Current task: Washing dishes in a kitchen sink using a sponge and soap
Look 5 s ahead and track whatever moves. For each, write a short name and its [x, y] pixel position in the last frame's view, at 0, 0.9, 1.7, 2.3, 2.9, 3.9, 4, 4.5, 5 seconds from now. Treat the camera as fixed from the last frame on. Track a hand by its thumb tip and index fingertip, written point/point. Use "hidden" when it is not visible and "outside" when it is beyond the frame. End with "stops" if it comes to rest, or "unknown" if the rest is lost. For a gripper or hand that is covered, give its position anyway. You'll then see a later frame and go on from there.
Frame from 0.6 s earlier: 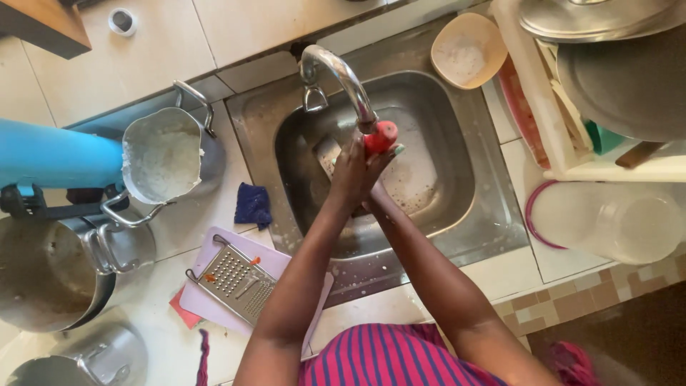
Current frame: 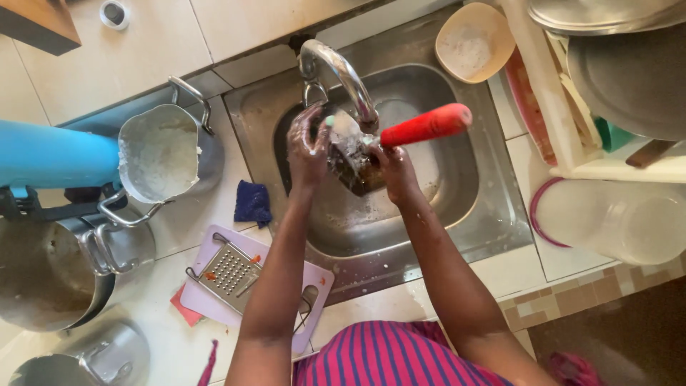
metal pan with red handle: [358, 159] [344, 153] [391, 138] [382, 157] [386, 167] [416, 166] [413, 172] [449, 167] [448, 189]
left hand: [337, 133]/[325, 116] [341, 199]/[323, 185] [358, 193]/[352, 181] [303, 119]/[306, 115] [319, 94]/[311, 105] [293, 224]/[284, 209] [288, 230]/[280, 215] [272, 249]/[267, 235] [256, 254]/[254, 242]
right hand: [364, 146]/[367, 149] [355, 194]/[352, 202] [405, 185]/[407, 192] [394, 203]/[394, 207] [400, 212]/[400, 211] [432, 222]/[458, 189] [433, 227]/[457, 192] [472, 247]/[510, 210] [463, 257]/[482, 238]

